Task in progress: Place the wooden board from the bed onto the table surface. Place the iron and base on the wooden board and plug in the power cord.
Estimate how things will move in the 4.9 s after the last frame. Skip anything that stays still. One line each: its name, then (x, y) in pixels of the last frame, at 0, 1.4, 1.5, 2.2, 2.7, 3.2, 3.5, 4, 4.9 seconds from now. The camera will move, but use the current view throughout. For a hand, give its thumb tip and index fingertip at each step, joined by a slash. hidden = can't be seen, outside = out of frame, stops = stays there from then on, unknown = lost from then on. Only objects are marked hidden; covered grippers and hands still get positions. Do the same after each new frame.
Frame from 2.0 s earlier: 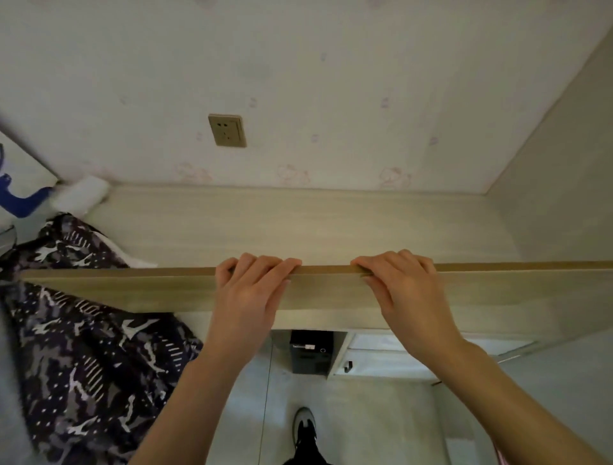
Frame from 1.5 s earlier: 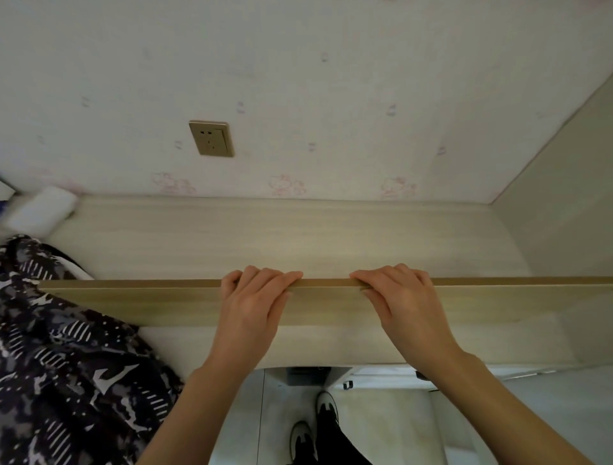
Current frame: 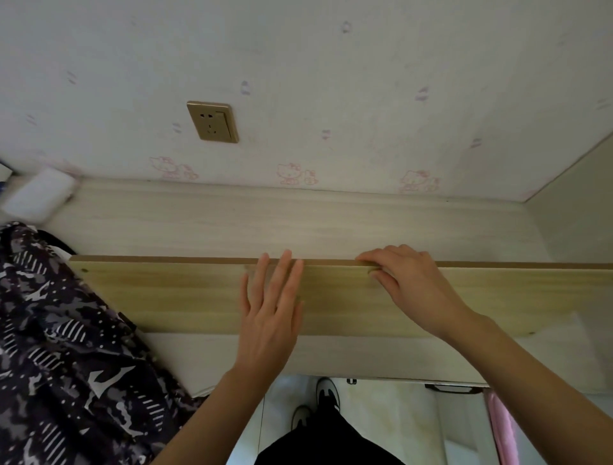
long wooden board: (335, 298) (326, 293) (326, 294) (328, 291) (327, 284) (324, 282) (325, 283) (317, 288) (317, 288)
left hand: (297, 298)/(293, 260) (314, 309)/(297, 274) (313, 308)/(297, 275) (292, 312)/(268, 282) (278, 306)/(259, 277) (275, 304)/(255, 275) (276, 302)/(253, 277) (269, 364)/(262, 339) outside
right hand: (373, 269)/(357, 258) (329, 270)/(333, 244) (331, 270)/(334, 247) (363, 310)/(371, 280) (355, 304)/(367, 276) (353, 303)/(365, 278) (355, 300)/(365, 271) (349, 376)/(364, 343) outside

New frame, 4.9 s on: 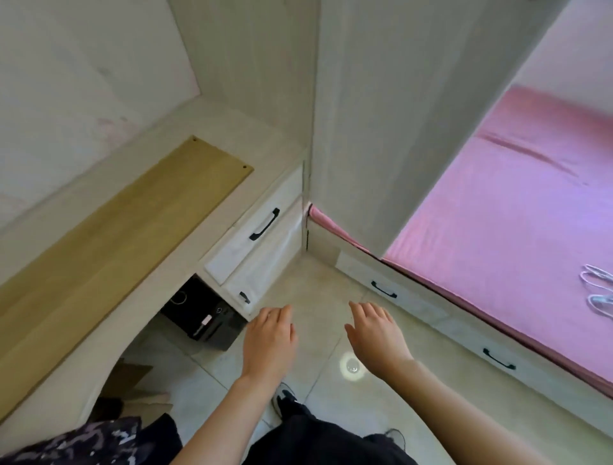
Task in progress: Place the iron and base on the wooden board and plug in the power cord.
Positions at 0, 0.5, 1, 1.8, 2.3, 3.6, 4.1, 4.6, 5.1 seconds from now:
white power cord with plug: (599, 288) (599, 288) (599, 288) (599, 288) (599, 288) (598, 293) (607, 294) (601, 306) (597, 312)
left hand: (291, 335)/(290, 317) (493, 379)/(487, 356) outside outside outside outside outside outside/(608, 304) outside/(612, 316)
right hand: (345, 323)/(350, 301) (535, 405)/(547, 380) outside outside outside outside outside outside outside

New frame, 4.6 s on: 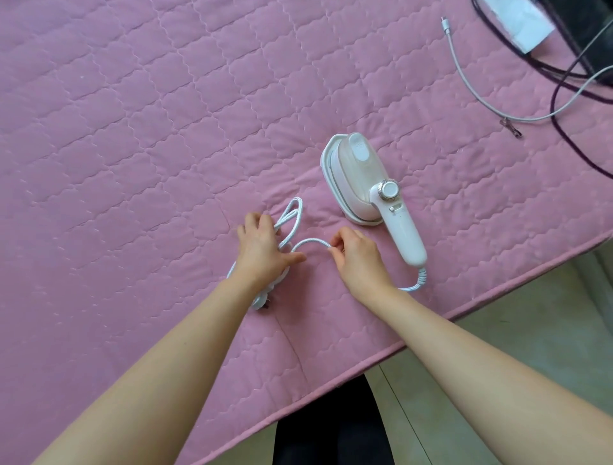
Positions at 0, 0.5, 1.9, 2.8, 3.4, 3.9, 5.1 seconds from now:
small white handheld iron: (376, 190) (376, 190) (380, 167) hidden hidden hidden hidden
white iron base tray: (332, 184) (332, 184) (338, 199) hidden hidden hidden hidden
white power cord with plug: (273, 249) (281, 257) (319, 245) outside hidden hidden hidden
left hand: (305, 257)/(277, 234) (297, 252)/(294, 252) (328, 220)/(333, 226) unknown
right hand: (331, 247)/(334, 246) (342, 238)/(332, 230) (394, 190)/(409, 180) unknown

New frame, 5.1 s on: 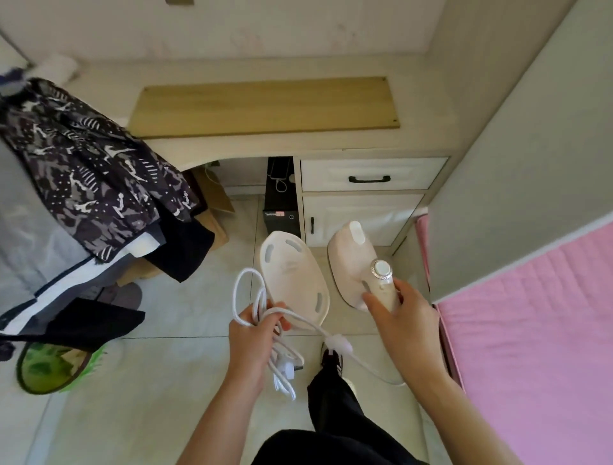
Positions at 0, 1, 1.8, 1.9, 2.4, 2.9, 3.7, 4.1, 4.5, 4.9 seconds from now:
small white handheld iron: (362, 267) (353, 99) (388, 87) (389, 87) (382, 87) (358, 93) (362, 95) (366, 90) stops
white iron base tray: (294, 279) (307, 77) (351, 69) (354, 69) (354, 70) (343, 67) stops
white power cord with plug: (268, 326) (284, 114) (331, 102) (334, 103) (329, 106) (297, 98) (286, 78) (275, 58) (265, 61) (254, 72)
left hand: (281, 311)/(285, 314) (295, 106)/(296, 108) (340, 96)/(341, 96) (342, 97)/(343, 97) (336, 99)/(338, 101) (303, 93)/(309, 93) (307, 74)/(303, 75) (289, 47)/(289, 48) (273, 45)/(273, 47) (253, 50)/(259, 60)
right hand: (366, 292)/(378, 289) (349, 87)/(361, 91) (383, 72)/(393, 77) (384, 72)/(395, 76) (378, 72)/(388, 74) (353, 80)/(364, 81) (358, 84)/(371, 82) (312, 55)/(315, 50) (296, 74)/(300, 85) (313, 51)/(315, 63)

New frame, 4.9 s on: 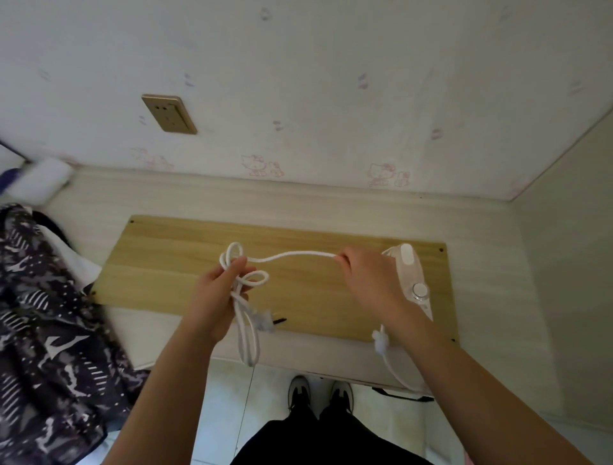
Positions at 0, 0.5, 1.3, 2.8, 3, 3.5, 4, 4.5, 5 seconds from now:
white power cord with plug: (242, 292) (212, 290) (225, 277) (199, 246) (204, 247) (212, 241) (222, 247) (217, 248) (219, 253)
left hand: (245, 260)/(254, 269) (188, 250)/(201, 256) (188, 243)/(181, 244) (138, 260)/(142, 259) (137, 271)/(138, 269) (145, 188)/(145, 180) (166, 149)/(161, 140) (160, 140)/(156, 130) (162, 140)/(161, 132)
right hand: (339, 252)/(340, 264) (324, 271)/(327, 279) (210, 266)/(215, 256) (166, 85)/(168, 66) (163, 93)/(162, 72) (151, 128)/(165, 113) (177, 139)/(165, 139) (165, 136)/(171, 127) (166, 135)/(169, 124)

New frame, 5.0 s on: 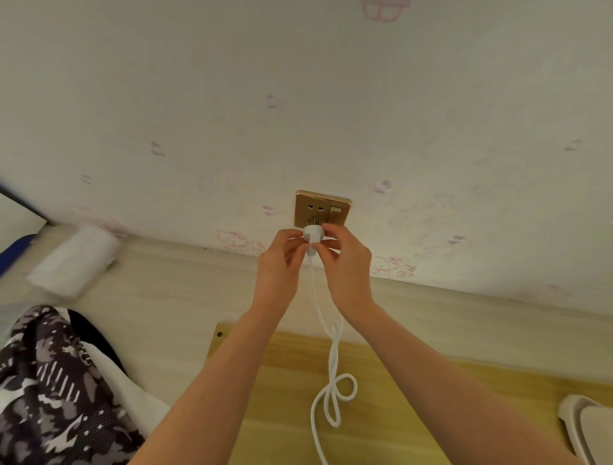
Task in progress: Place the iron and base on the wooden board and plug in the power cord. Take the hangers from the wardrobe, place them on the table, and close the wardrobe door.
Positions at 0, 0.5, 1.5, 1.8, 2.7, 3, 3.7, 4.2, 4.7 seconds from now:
left hand: (304, 244)/(304, 234) (302, 235)/(303, 227) (299, 236)/(298, 235) (316, 285)/(315, 278) outside outside unknown
right hand: (316, 242)/(319, 226) (316, 234)/(322, 223) (332, 243)/(341, 230) (399, 300)/(399, 283) outside outside unknown

